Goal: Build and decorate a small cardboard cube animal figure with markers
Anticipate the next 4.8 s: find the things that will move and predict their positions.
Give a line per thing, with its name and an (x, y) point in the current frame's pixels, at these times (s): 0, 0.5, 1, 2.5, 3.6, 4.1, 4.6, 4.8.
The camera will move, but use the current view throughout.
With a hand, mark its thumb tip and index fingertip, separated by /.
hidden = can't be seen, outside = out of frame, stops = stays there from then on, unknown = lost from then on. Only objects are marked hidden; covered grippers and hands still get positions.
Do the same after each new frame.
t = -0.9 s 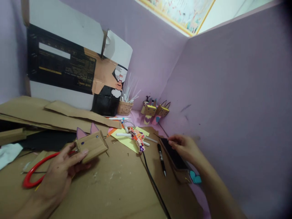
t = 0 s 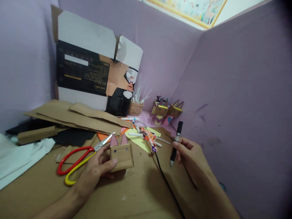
cardboard animal head with pink ears: (121, 157) (122, 158) (121, 156) (122, 144) (125, 148) stops
black pen: (176, 143) (160, 150) stops
left hand: (120, 158)/(113, 144) (119, 157)/(115, 146) (115, 154)/(112, 146) (119, 150)/(115, 139) unknown
right hand: (173, 141)/(176, 148) (160, 152)/(163, 157) (137, 120)/(137, 122) (164, 132)/(161, 134) (171, 134)/(169, 135) (167, 138)/(167, 137) (154, 145)/(158, 151) (152, 150)/(157, 153)

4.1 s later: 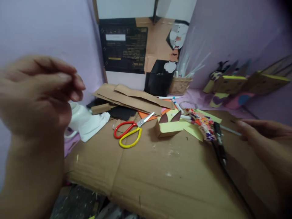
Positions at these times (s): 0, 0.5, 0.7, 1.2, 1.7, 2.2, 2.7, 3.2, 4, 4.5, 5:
cardboard animal head with pink ears: (169, 127) (169, 127) (169, 127) (147, 102) (145, 105) (158, 119) (162, 126) (163, 126) (160, 120) (146, 107) (156, 119)
colorful patterned glue gun: (203, 123) (203, 123) (202, 123) (203, 119) (239, 93) (250, 90) (229, 101) (211, 107) (221, 102) (207, 109) (209, 109)
white marker with purple band: (186, 117) (186, 117) (186, 117) (186, 117) (212, 91) (226, 121) stops
right hand: (243, 123)/(240, 122) (213, 130)/(218, 139) (208, 137)/(215, 141) (218, 126)/(217, 133) (254, 113)/(252, 113) (261, 111)/(257, 113) (236, 116)/(235, 117) (217, 119)/(218, 120) (224, 113)/(227, 117) (210, 114)/(213, 117) (263, 120)/(256, 116)

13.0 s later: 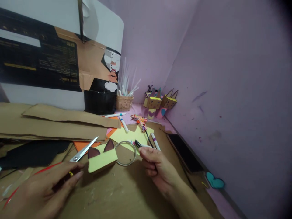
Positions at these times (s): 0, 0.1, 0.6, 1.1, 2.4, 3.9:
right hand: (141, 151)/(143, 153) (137, 156)/(137, 156) (136, 166)/(134, 163) (129, 180)/(128, 180) (125, 179)/(126, 183) (135, 164)/(129, 164)

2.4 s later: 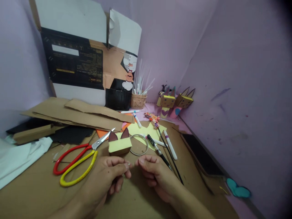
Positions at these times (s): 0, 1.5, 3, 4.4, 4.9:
thin white tape roll: (139, 145) (138, 145) (132, 187) (100, 157) (95, 147)
right hand: (138, 159)/(139, 165) (146, 154)/(141, 154) (137, 164)/(139, 168) (136, 168)/(136, 168) (135, 207)/(128, 208)

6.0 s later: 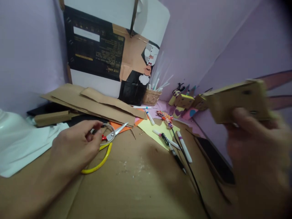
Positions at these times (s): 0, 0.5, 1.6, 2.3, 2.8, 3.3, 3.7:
cardboard animal head with pink ears: (238, 102) (224, 131) (145, 133) stops
thin white tape roll: (104, 134) (102, 135) (106, 133) (128, 154) (131, 154) (131, 160) (136, 161)
left hand: (100, 131)/(101, 126) (122, 142)/(127, 143) (103, 137)/(103, 141) (122, 164)/(117, 172) (126, 172)/(127, 178) (129, 178)/(138, 185) (120, 139)/(121, 141)
right hand: (218, 110)/(229, 109) (217, 136)/(225, 134) (144, 139)/(149, 122) (144, 157)/(142, 149) (142, 167)/(143, 147) (139, 174)/(138, 152) (145, 154)/(144, 150)

